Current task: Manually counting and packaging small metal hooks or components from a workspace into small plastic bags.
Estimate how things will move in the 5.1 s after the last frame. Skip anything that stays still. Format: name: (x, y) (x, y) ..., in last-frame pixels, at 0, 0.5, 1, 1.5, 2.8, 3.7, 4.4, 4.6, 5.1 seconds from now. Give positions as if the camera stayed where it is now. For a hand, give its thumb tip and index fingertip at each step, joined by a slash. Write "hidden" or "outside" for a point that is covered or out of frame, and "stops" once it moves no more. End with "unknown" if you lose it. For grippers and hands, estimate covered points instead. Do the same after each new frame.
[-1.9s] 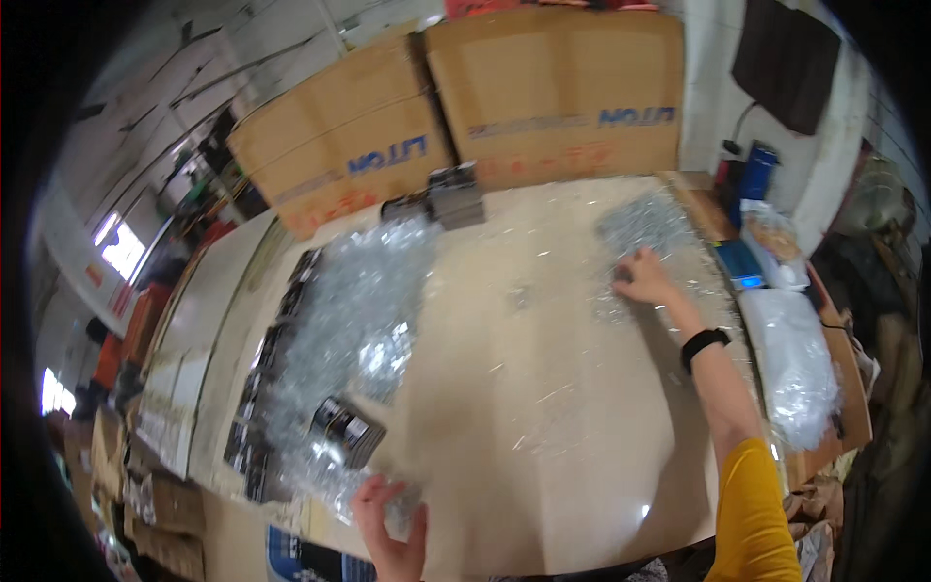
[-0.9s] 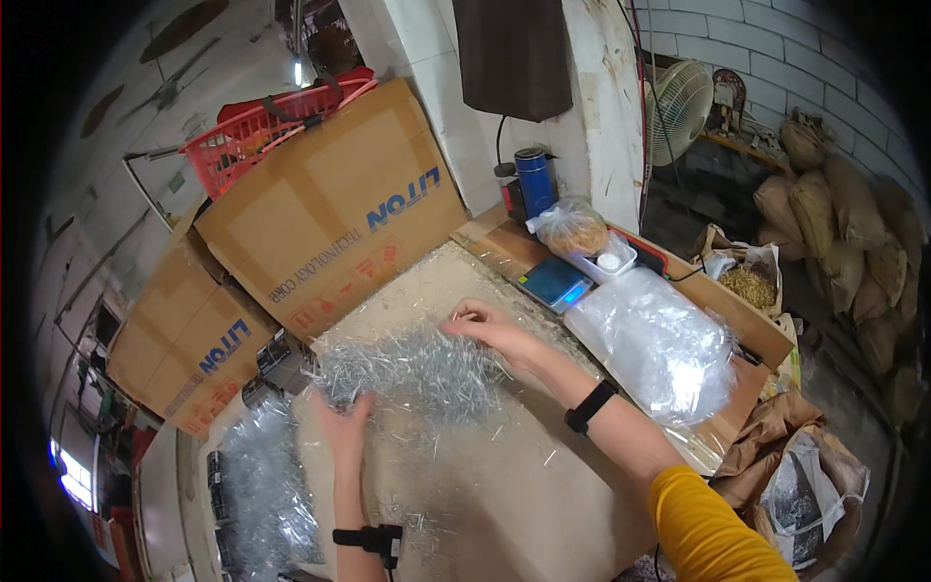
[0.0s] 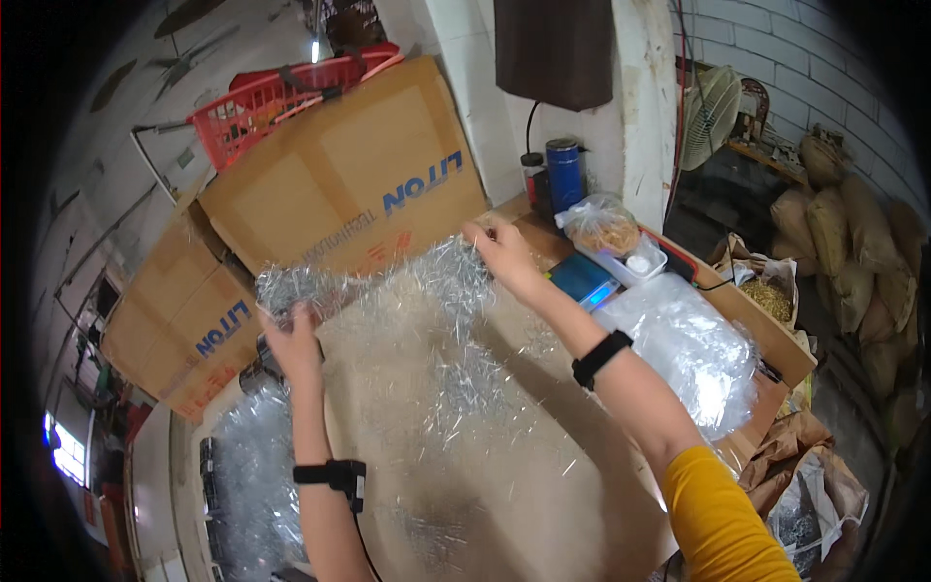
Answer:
pile of small metal hooks: (407, 284) (430, 299) (423, 258) (408, 282) (484, 476) (490, 504) (493, 502) (479, 495) (479, 495)
left hand: (324, 299)/(305, 284) (480, 370)/(458, 354) (368, 310)/(364, 298) (342, 298)/(337, 294) (487, 566)/(468, 527) outside/(461, 574) outside outside outside/(517, 573)
right hand: (469, 230)/(483, 243) (426, 209)/(420, 226) (483, 203)/(479, 217) (483, 201)/(479, 217) (544, 515)/(510, 487) (583, 544)/(561, 527) (579, 544)/(571, 525) (601, 533)/(593, 522) (737, 417)/(736, 405)

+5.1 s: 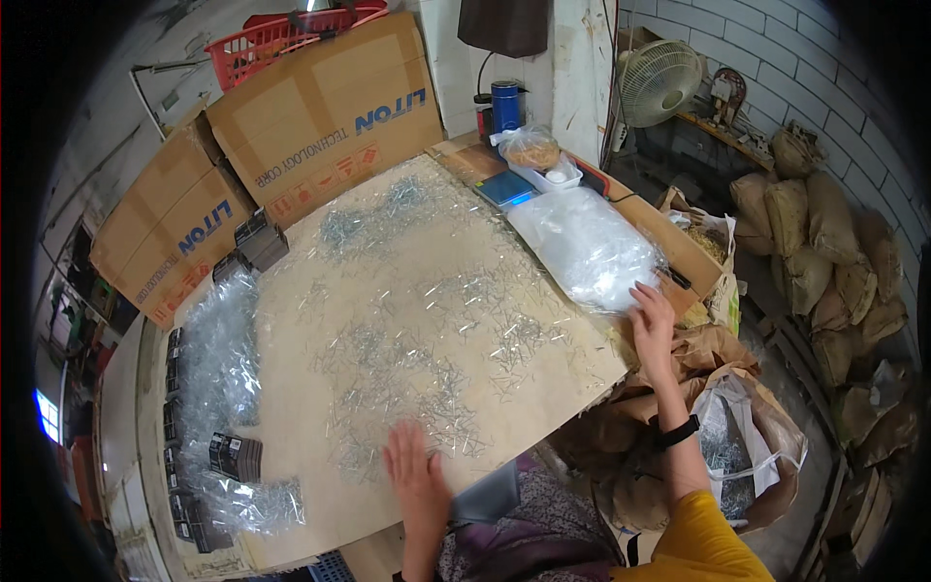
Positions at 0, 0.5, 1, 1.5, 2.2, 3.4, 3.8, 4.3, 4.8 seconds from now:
small clear plastic bag: hidden (632, 312) (521, 522) (527, 534) (508, 532) hidden hidden hidden hidden
left hand: (441, 457)/(422, 427) (415, 475)/(394, 452) (501, 521)/(494, 513) (515, 545)/(508, 544) (507, 539)/(506, 532) stops
right hand: (637, 310)/(635, 298) (633, 323)/(634, 322) (522, 512)/(513, 487) (532, 536)/(535, 535) (511, 474)/(509, 455) (433, 498)/(421, 468) (463, 505)/(453, 466) (475, 529)/(455, 479) (484, 528)/(469, 497)

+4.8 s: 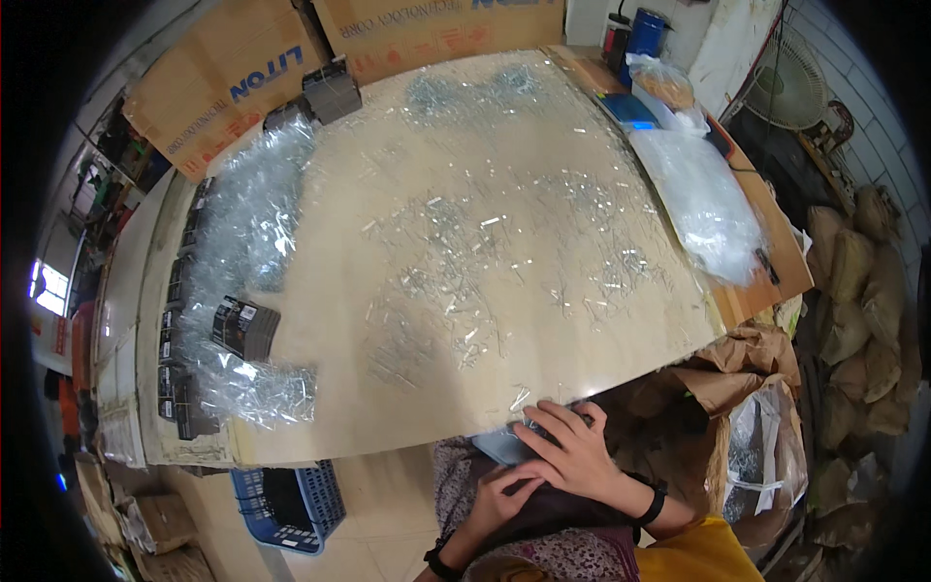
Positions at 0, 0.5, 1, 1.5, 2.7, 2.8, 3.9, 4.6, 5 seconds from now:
small clear plastic bag: hidden (545, 480) (546, 479) (555, 483) (535, 451) (536, 451) (293, 385) stops
small clear plastic bag: hidden hidden hidden hidden hidden hidden hidden (724, 260) (717, 290)
left hand: (538, 482)/(536, 473) (539, 485)/(539, 481) (540, 484)/(540, 480) (544, 488)/(547, 484) (499, 442)/(518, 429) (510, 449)/(521, 428) (303, 390)/(267, 391) (417, 422)/(400, 396) (461, 435)/(451, 410)
right hand: (522, 465)/(520, 427) (565, 465)/(559, 450) (580, 454)/(558, 440) (556, 490)/(541, 472) (552, 431)/(546, 416) (550, 435)/(542, 420) (728, 250)/(737, 239) (712, 274)/(722, 269) (717, 301)/(719, 300)

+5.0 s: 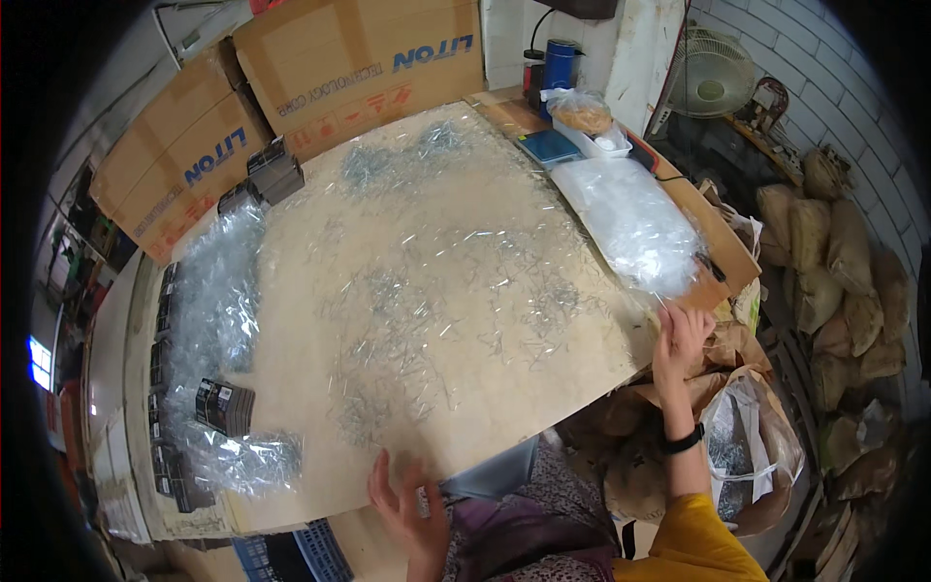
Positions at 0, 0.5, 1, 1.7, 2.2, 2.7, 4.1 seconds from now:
small clear plastic bag: (655, 306) (518, 503) (517, 516) (525, 516) (524, 510) (518, 507) hidden
left hand: (429, 486)/(415, 465) (506, 506)/(505, 494) (508, 523)/(495, 520) (509, 523)/(508, 516) (511, 518)/(506, 510) (505, 515)/(503, 507) (521, 524)/(515, 511)
right hand: (656, 317)/(659, 315) (526, 492)/(523, 480) (533, 512)/(541, 502) (538, 509)/(528, 503) (534, 505)/(528, 500) (535, 482)/(548, 468) (466, 492)/(455, 448)

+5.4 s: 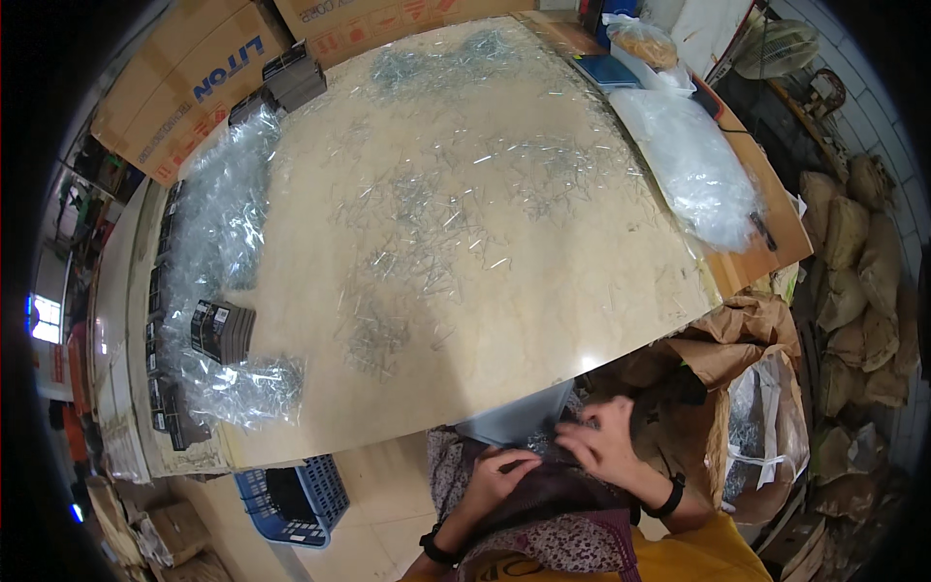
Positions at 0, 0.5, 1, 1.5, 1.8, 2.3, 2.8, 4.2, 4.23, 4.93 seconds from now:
pile of small metal hooks: (417, 221) (417, 221) (417, 221) (417, 221) (417, 221) (406, 221) (406, 206) stops
small clear plastic bag: (541, 457) (542, 457) (543, 457) (540, 468) (527, 459) (305, 403) (274, 378) (286, 379) stops
left hand: (536, 468)/(537, 462) (534, 464)/(534, 457) (537, 465)/(538, 459) (533, 479)/(535, 469) (516, 468)/(509, 420) (326, 386)/(313, 380) (280, 377)/(245, 380) (506, 448)/(501, 441) (505, 446)/(499, 440) (506, 460)/(505, 452)
right hand: (570, 436)/(567, 419) (456, 391)/(445, 346) (558, 451)/(554, 430) (551, 469)/(542, 462) (544, 447)/(534, 443) (408, 326)/(394, 289) (711, 246)/(718, 223) (545, 444)/(543, 436) (548, 442)/(545, 435) (543, 444)/(551, 430)

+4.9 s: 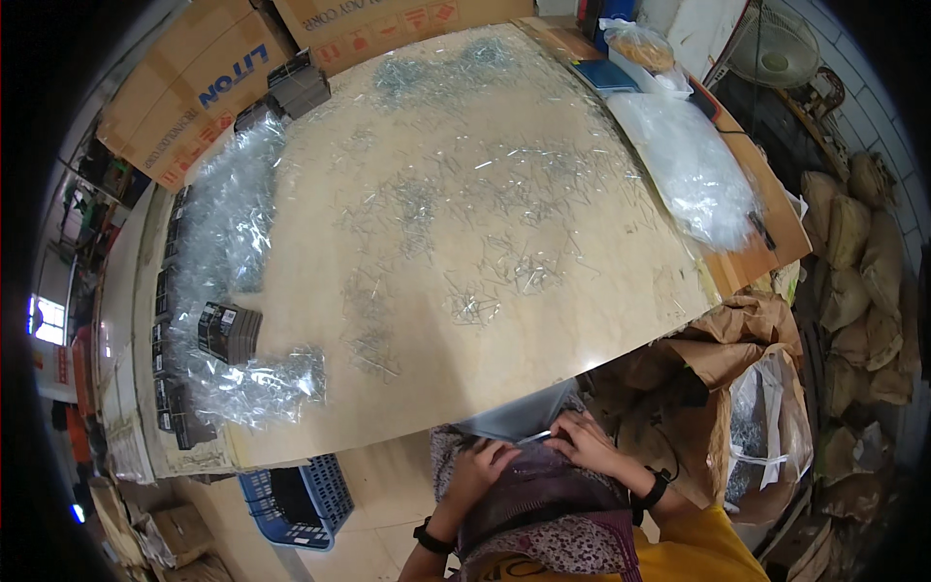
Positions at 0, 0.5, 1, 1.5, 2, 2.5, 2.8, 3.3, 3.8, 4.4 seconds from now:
small clear plastic bag: (534, 444) (530, 455) (532, 457) (535, 456) stops
left hand: (511, 460)/(510, 453) (530, 465)/(526, 451) (530, 464)/(525, 451) (530, 464)/(525, 452) (533, 466)/(529, 454) (533, 466)/(529, 455) stops
right hand: (548, 444)/(555, 431) (494, 337)/(526, 260) (513, 324)/(497, 305) (498, 376)/(482, 345) (487, 301)/(499, 244) (520, 376)/(500, 338) (486, 421)/(470, 390) (554, 455)/(553, 432) (612, 387)/(594, 378) (589, 355)/(548, 329)

